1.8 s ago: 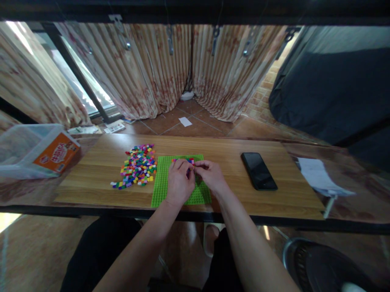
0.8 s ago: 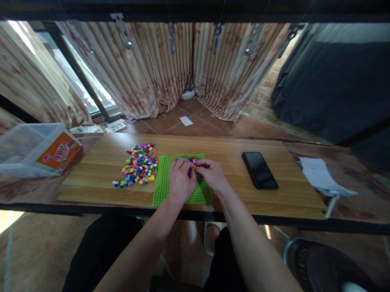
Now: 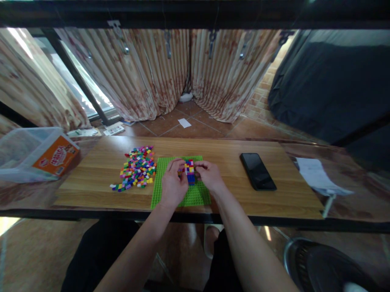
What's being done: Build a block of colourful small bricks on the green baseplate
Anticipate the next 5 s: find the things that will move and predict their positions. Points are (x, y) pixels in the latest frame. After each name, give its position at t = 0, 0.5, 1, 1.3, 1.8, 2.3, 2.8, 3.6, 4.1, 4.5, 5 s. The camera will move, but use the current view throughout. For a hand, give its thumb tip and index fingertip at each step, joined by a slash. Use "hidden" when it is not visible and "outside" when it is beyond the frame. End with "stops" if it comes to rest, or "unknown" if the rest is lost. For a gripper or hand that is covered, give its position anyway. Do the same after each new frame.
green baseplate with colourful brick block: (181, 182) (181, 182) (179, 177) (174, 177) (175, 173) (175, 174) (174, 181) stops
left hand: (182, 174)/(187, 165) (180, 170)/(185, 163) (145, 161)/(148, 158) (139, 159)/(143, 157) (147, 173)/(152, 172) (149, 168)/(154, 169) (173, 160)/(179, 160) (179, 161)/(184, 162) (179, 162)/(185, 156) stops
right hand: (197, 169)/(191, 165) (201, 171)/(194, 161) (186, 165)/(193, 154) (179, 170)/(189, 155) (184, 160)/(189, 152) (181, 160)/(185, 151) (176, 167)/(182, 154) (179, 168)/(180, 155) (184, 162)/(183, 154) (183, 161)/(181, 156) (183, 161)/(179, 157)

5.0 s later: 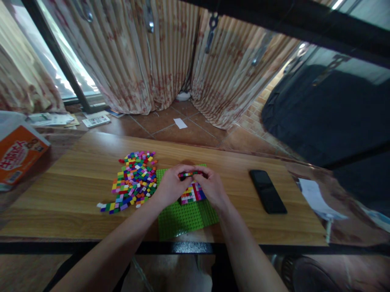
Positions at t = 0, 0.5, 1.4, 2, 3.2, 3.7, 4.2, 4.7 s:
left hand: (191, 178)/(198, 171) (172, 170)/(176, 164) (153, 182)/(154, 184) (182, 181)/(182, 182) (185, 176)/(188, 172) stops
right hand: (195, 176)/(189, 170) (197, 170)/(193, 168) (196, 171)/(193, 169) (187, 181)/(181, 175) (191, 177)/(187, 175) (190, 178)/(188, 170) (190, 177)/(190, 166) (190, 178)/(190, 165)

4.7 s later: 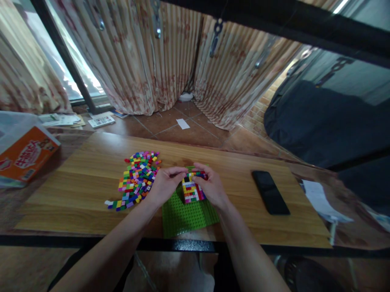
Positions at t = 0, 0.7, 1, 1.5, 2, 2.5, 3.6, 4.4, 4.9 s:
green baseplate with colourful brick block: (189, 200) (189, 200) (189, 199) (195, 194) (193, 194) (187, 198) (187, 197) (187, 197) (192, 191)
left hand: (187, 174)/(190, 172) (182, 169)/(188, 168) (174, 165)/(178, 162) (150, 186)/(156, 185) (164, 177)/(165, 179) (188, 175)/(190, 176) (189, 176)/(191, 174) (162, 173)/(164, 174) (154, 178)/(162, 177)
right hand: (192, 177)/(192, 165) (195, 174)/(193, 167) (194, 174)/(192, 169) (202, 171)/(199, 167) (202, 168)/(198, 167) (198, 169)/(191, 168) (192, 174)/(190, 168) (193, 175)/(191, 169) (198, 171)/(198, 167)

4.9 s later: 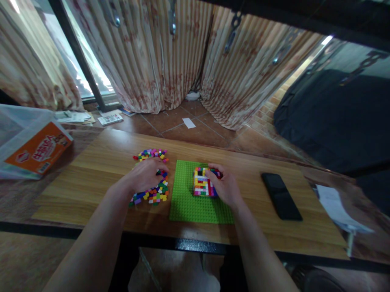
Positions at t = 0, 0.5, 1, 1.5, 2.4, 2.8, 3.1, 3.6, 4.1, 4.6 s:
small pink brick: hidden hidden (184, 166) (197, 171) (196, 170) hidden hidden hidden hidden hidden
left hand: (162, 176)/(169, 175) (163, 176)/(167, 175) (183, 168)/(187, 162) (197, 175)/(196, 168) (199, 174)/(197, 173) (195, 171)/(192, 171) (197, 173)/(194, 172) stops
right hand: (207, 171)/(206, 167) (208, 170)/(207, 167) (208, 171)/(206, 166) (198, 178)/(197, 172) (201, 173)/(195, 173) (219, 170)/(213, 170) (213, 175)/(208, 175) (214, 175)/(210, 173) (210, 174)/(213, 166) (210, 174)/(212, 165)

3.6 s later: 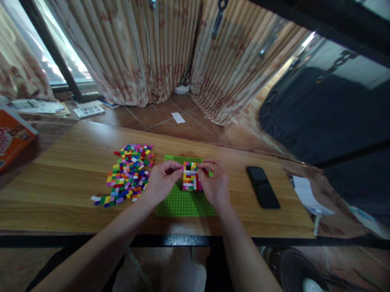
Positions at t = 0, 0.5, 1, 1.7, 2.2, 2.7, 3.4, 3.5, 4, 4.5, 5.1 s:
left hand: (185, 170)/(183, 170) (185, 170)/(184, 170) (186, 170)/(184, 169) (185, 171)/(185, 167) (184, 174)/(186, 167) (182, 171)/(183, 166) (186, 175)/(195, 171) (185, 176)/(195, 171) (186, 176)/(195, 171) (185, 175)/(193, 170) (183, 169)/(184, 167)
right hand: (201, 170)/(197, 168) (198, 169)/(201, 161) (197, 169)/(200, 160) (195, 168)/(192, 164) (189, 170)/(184, 170) (201, 165)/(196, 165) (199, 169)/(193, 169) (199, 169)/(194, 168) (198, 168)/(198, 163) (196, 167)/(196, 163) (193, 169)/(190, 165)

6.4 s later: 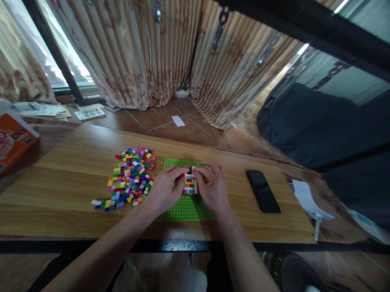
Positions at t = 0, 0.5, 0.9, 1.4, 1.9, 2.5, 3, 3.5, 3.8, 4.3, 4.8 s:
left hand: (183, 178)/(191, 173) (183, 179)/(194, 174) (183, 179)/(193, 174) (184, 179)/(193, 174) (181, 175)/(187, 168) (182, 177)/(187, 166) (179, 174)/(183, 167) (179, 174)/(185, 172) (180, 175)/(187, 173) (180, 175)/(186, 173) (181, 170)/(187, 170)
right hand: (197, 172)/(192, 171) (197, 173)/(193, 172) (197, 169)/(198, 165) (194, 169)/(195, 166) (198, 168)/(197, 164) (187, 175)/(183, 173) (200, 168)/(195, 167) (202, 175)/(198, 175) (201, 176)/(197, 176) (199, 174)/(198, 173) (199, 175)/(198, 171)

